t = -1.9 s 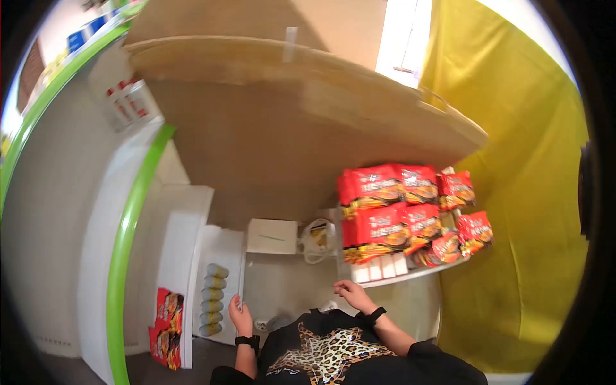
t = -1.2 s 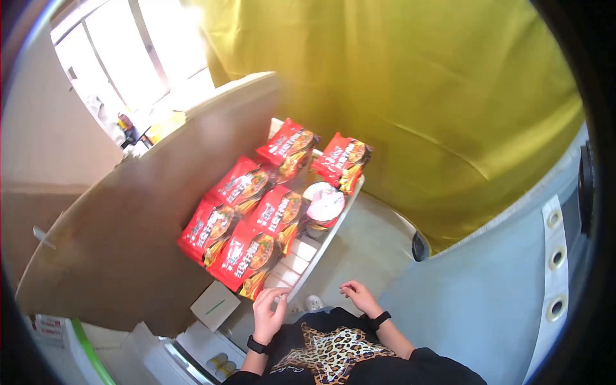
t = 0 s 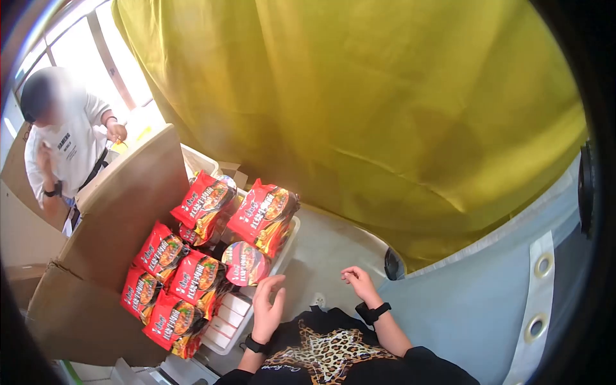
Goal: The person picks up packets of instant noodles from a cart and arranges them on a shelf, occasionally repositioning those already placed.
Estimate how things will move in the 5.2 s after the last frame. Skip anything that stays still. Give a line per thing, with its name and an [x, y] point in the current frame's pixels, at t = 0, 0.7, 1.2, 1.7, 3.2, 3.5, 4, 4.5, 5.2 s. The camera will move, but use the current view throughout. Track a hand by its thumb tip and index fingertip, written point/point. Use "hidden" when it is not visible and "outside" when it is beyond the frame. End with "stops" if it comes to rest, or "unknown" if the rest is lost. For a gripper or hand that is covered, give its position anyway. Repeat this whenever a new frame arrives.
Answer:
red instant noodle packet: [263, 217] [264, 213] [262, 216] [265, 218] outside outside outside outside outside
left hand: [282, 291]/[281, 280] [257, 247]/[249, 238] [243, 237]/[231, 231] [253, 241]/[250, 241] outside outside outside outside outside
right hand: [345, 275]/[342, 273] [322, 231]/[319, 231] [293, 197]/[291, 196] [285, 192]/[285, 195] outside outside outside outside outside

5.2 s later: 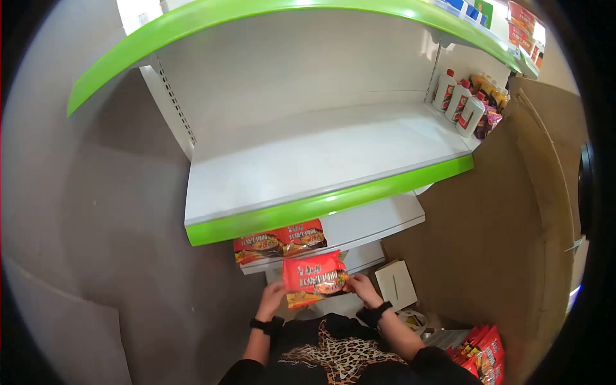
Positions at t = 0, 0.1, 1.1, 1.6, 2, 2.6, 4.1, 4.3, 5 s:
red instant noodle packet: [315, 277] [307, 262] hidden hidden [302, 240] stops
left hand: [286, 287]/[288, 285] [282, 267]/[284, 266] [268, 253]/[261, 247] [272, 258]/[263, 249] [289, 282]/[287, 274] [335, 322]/[330, 322] unknown
right hand: [348, 279]/[346, 282] [335, 263]/[333, 265] [314, 250]/[318, 241] [345, 287]/[350, 284] [358, 326]/[358, 327] outside unknown

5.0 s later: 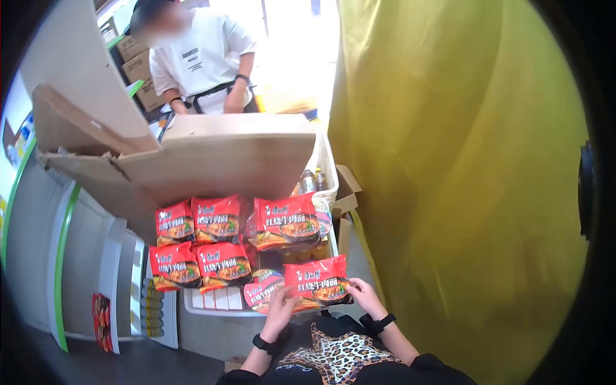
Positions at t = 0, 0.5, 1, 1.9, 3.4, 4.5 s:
red instant noodle packet: [317, 282] [317, 294] [260, 327] [171, 382] [116, 332] [98, 334]
left hand: [296, 298]/[293, 288] [296, 317]/[293, 308] [236, 354]/[227, 348] outside [114, 346]/[112, 346] [94, 339]/[95, 339]
right hand: [347, 287]/[346, 282] [344, 299]/[338, 285] [286, 322]/[277, 311] [176, 375]/[169, 367] [108, 319]/[113, 319] [92, 322]/[94, 323]

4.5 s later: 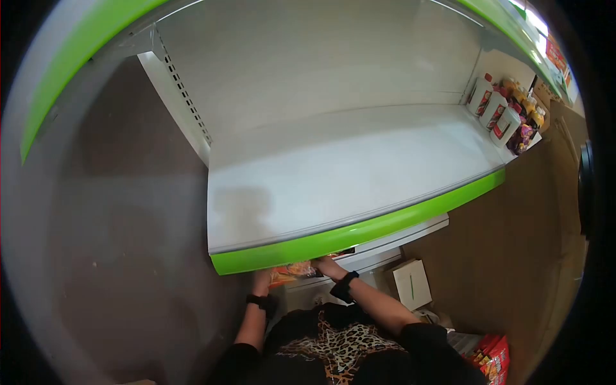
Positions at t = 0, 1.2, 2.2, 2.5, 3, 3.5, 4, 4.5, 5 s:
red instant noodle packet: [292, 271] hidden [285, 255] stops
red instant noodle packet: [469, 384] [469, 384] [469, 384] [469, 384] outside [416, 360] [371, 293] [328, 258] [331, 257]
left hand: [273, 265]/[272, 259] [302, 267]/[292, 253] [429, 379]/[441, 370] outside/[454, 383] outside [403, 358]/[403, 360] [347, 293]/[348, 296] [302, 249]/[299, 247] [321, 252]/[313, 247]
right hand: [311, 263]/[308, 260] [387, 310]/[384, 306] outside outside outside [421, 381]/[420, 378] [394, 314]/[392, 311] [350, 243]/[350, 238] [354, 249]/[352, 238]

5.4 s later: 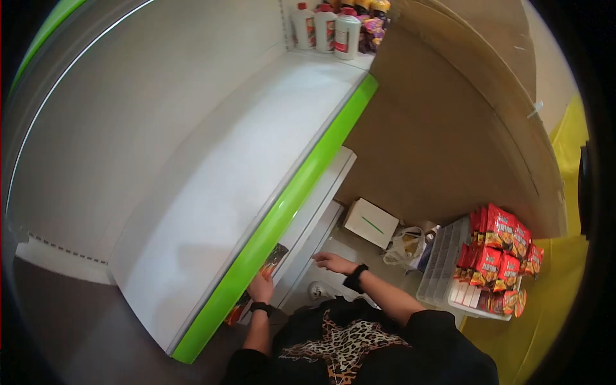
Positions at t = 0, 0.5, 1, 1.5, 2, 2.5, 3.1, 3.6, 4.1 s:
red instant noodle packet: [272, 260] [260, 256] stops
red instant noodle packet: [485, 267] [485, 267] [485, 267] [486, 267] [467, 277] [406, 276] [272, 299] [241, 307] hidden
left hand: [273, 280]/[257, 263] [290, 270]/[277, 253] [411, 265]/[411, 257] [478, 274]/[474, 271] [456, 287]/[456, 282] [386, 294]/[385, 289] [262, 325]/[258, 327] [209, 316]/[210, 315] [216, 317]/[217, 315]
right hand: [318, 265]/[313, 258] [409, 307]/[407, 303] [467, 298]/[465, 294] [489, 290]/[485, 289] [478, 291]/[473, 291] [429, 282]/[426, 285] [300, 289]/[295, 292] [244, 286]/[240, 286] [253, 288]/[251, 287]

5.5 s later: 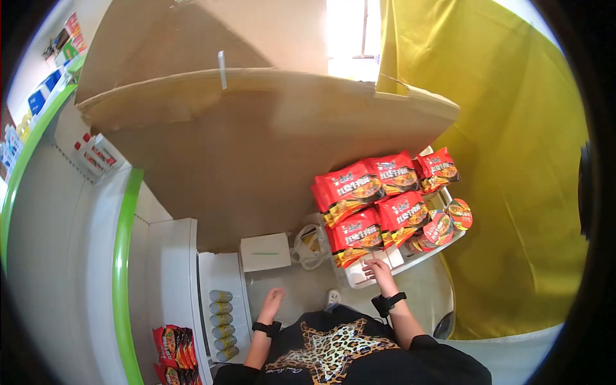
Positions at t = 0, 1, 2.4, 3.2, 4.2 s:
red instant noodle packet: [403, 218] [403, 218] [239, 326] [180, 353] [170, 349]
left hand: [282, 291]/[283, 288] [392, 246]/[390, 243] [235, 350]/[236, 343] [168, 362]/[166, 363] [191, 357]/[185, 353]
right hand: [371, 265]/[366, 264] [399, 245]/[396, 249] [260, 318]/[255, 319] [171, 334]/[168, 330] [276, 302]/[278, 304]

